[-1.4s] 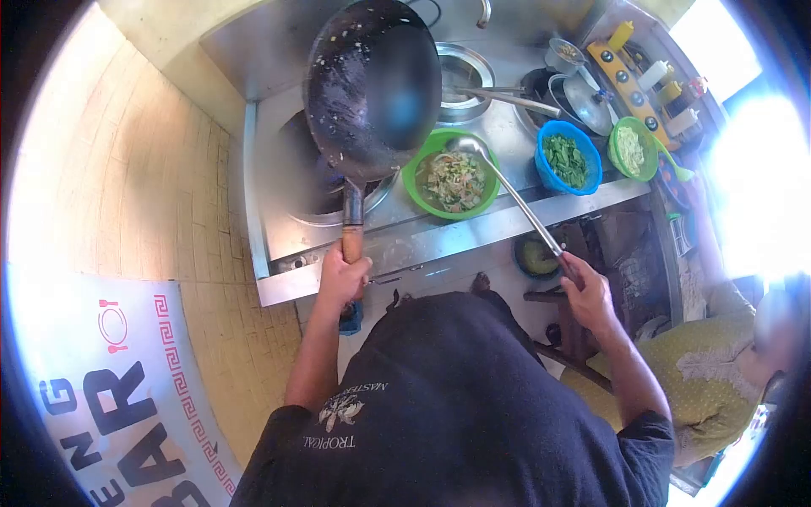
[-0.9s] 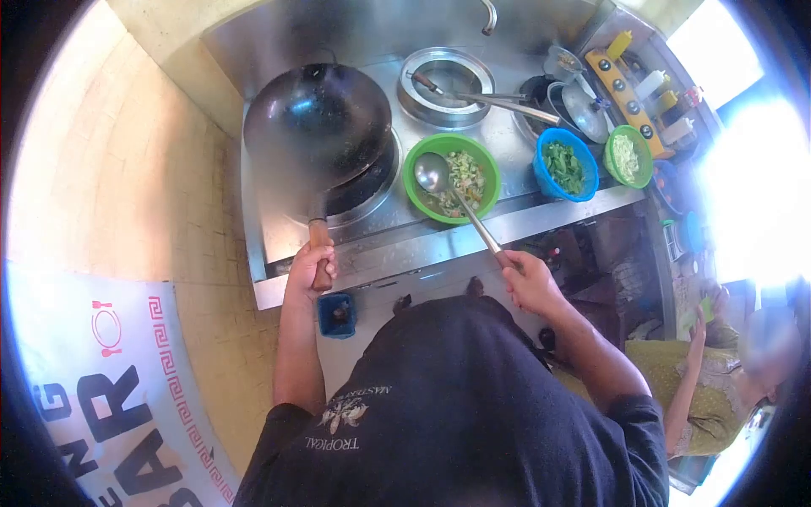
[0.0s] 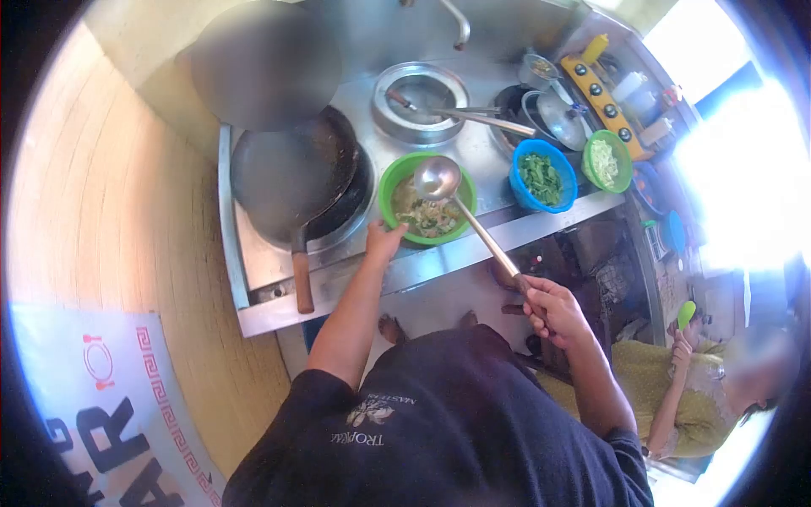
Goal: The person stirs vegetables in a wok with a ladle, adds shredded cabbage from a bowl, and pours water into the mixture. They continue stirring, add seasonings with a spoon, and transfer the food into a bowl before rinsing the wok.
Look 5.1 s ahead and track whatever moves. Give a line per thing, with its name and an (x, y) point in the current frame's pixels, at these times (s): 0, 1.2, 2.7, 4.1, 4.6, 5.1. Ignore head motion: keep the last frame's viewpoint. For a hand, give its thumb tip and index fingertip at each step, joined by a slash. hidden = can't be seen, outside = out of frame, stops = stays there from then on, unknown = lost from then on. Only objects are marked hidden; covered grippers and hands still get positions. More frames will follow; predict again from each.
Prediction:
long steel ladle with wooden grip: (479, 229) (639, 335) (645, 336) (470, 190) (549, 208) (611, 234)
green bowl of stir-fried vegetables: (427, 199) (664, 248) (677, 304) stops
left hand: (395, 224)/(383, 219) (627, 230)/(626, 221) (654, 255)/(649, 259) (455, 221)/(456, 219) (549, 249)/(527, 222) (604, 267)/(593, 245)
right hand: (531, 289)/(521, 277) (647, 395)/(636, 387) (647, 383)/(639, 379) (691, 379)/(694, 341) (725, 412)/(712, 382) (667, 494)/(666, 475)

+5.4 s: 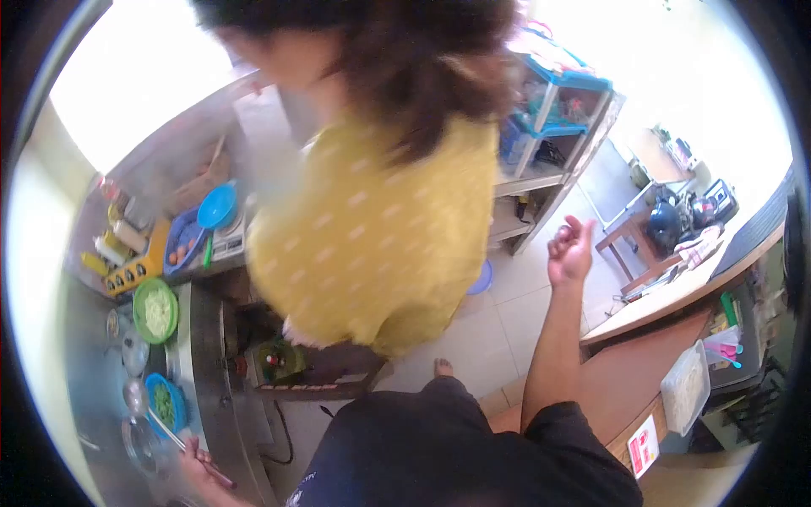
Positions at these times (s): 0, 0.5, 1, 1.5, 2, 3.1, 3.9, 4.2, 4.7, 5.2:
long steel ladle with wooden grip: (165, 428) hidden hidden hidden (308, 495) outside outside outside outside outside
small metal spoon: hidden hidden hidden hidden hidden (219, 504) outside outside hidden hidden
left hand: (183, 435)/(190, 436) (193, 417)/(202, 416) (251, 437)/(261, 434) (281, 450)/(276, 453) (325, 484)/(313, 489) outside outside outside outside outside
right hand: (591, 217)/(569, 216) (511, 152)/(515, 143) (441, 110)/(439, 98) (436, 90)/(434, 93) (515, 37)/(509, 36) (219, 500)/(225, 497) outside outside unknown

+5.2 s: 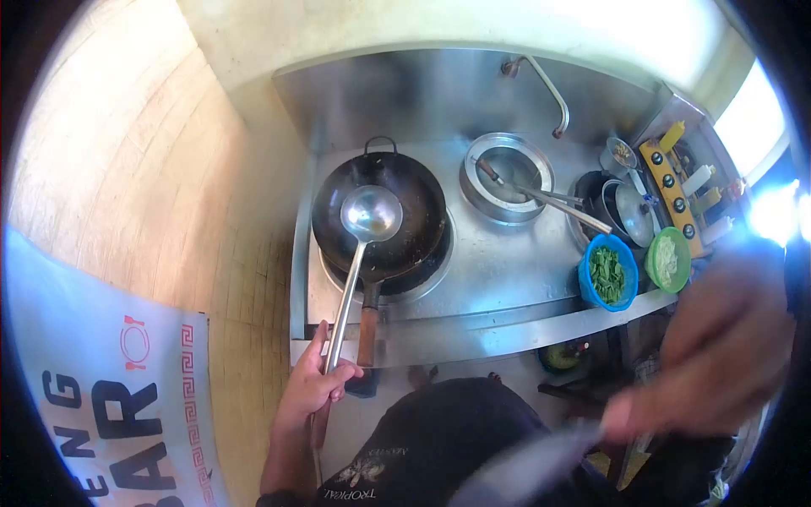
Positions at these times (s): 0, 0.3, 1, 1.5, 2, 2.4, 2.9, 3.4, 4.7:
long steel ladle with wooden grip: (348, 289) (361, 299) (405, 314) (408, 311) (417, 307) (414, 302) (333, 277) (348, 281) (385, 248)
small metal spoon: (539, 463) (563, 261) (452, 228) (457, 243) (470, 241) (459, 256) (623, 502) (580, 339) (547, 334)
left hand: (351, 365)/(323, 323) (361, 380)/(331, 335) (395, 399)/(363, 342) (400, 391)/(373, 339) (403, 380)/(383, 330) (398, 383)/(372, 323) (342, 335)/(335, 306) (348, 315)/(321, 292) (409, 270)/(405, 263)
right hand: (638, 429)/(631, 430) (624, 272)/(601, 256) (490, 236)/(470, 225) (490, 254)/(474, 242) (497, 260)/(487, 245) (487, 271)/(475, 258) (664, 460)/(646, 487) (593, 352)/(589, 345) (497, 319)/(495, 309)

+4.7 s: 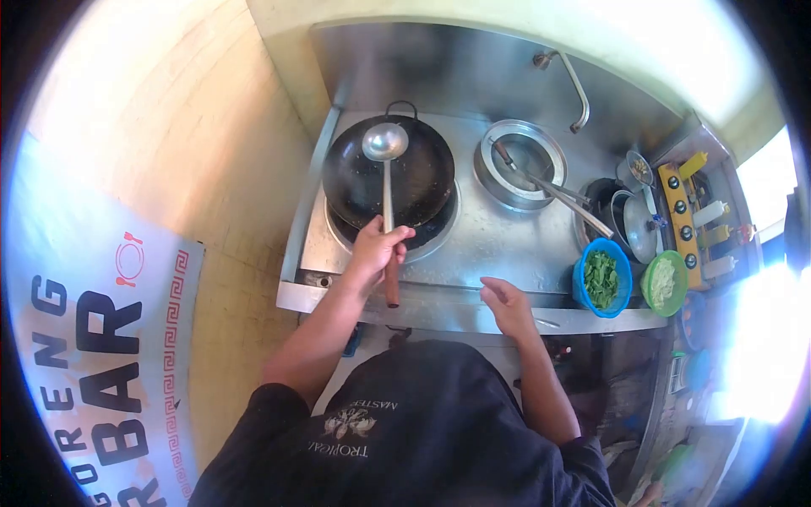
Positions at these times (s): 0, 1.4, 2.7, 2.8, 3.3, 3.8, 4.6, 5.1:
long steel ladle with wooden grip: (387, 200) (356, 326) (338, 320) (332, 319) (315, 314) (297, 298) (339, 221) (427, 234)
small metal spoon: (530, 317) (390, 125) (410, 218) (404, 218) (390, 190) (386, 192) (524, 313) (534, 321)
left hand: (406, 225)/(404, 218) (362, 403)/(347, 379) (356, 391)/(330, 367) (352, 388)/(325, 365) (335, 389)/(306, 366) (311, 374)/(290, 348) (340, 278)/(333, 273) (441, 266)/(432, 268)
right hand: (483, 291)/(483, 282) (410, 120)/(403, 120) (429, 205)/(426, 209) (424, 207)/(419, 210) (406, 186)/(403, 187) (420, 176)/(410, 177) (544, 322)/(540, 318) (546, 322)/(550, 311)

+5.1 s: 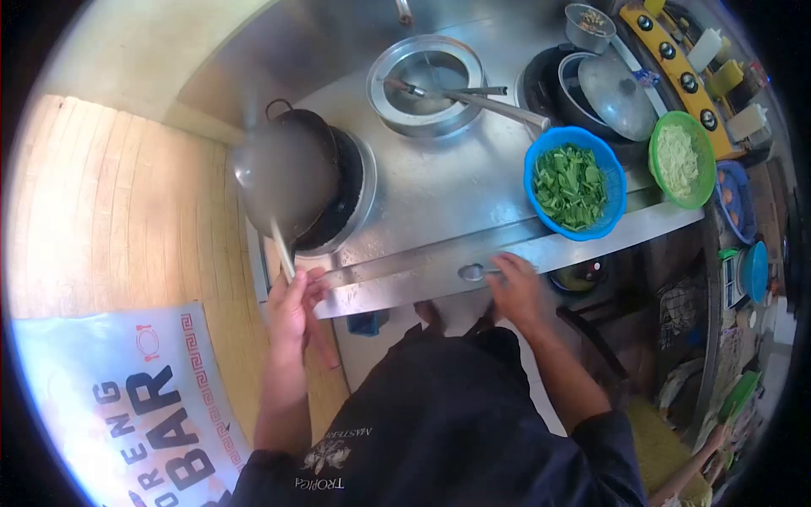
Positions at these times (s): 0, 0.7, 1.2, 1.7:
long steel ladle with wooden grip: (279, 243) (421, 127) (406, 120) (410, 121)
left hand: (302, 268)/(306, 268) (145, 481)/outside (143, 460)/(133, 460) (282, 294)/(281, 288)
right hand: (494, 272)/(495, 256) (461, 153)/(459, 140) (426, 125)/(425, 129) (436, 129)/(437, 128)

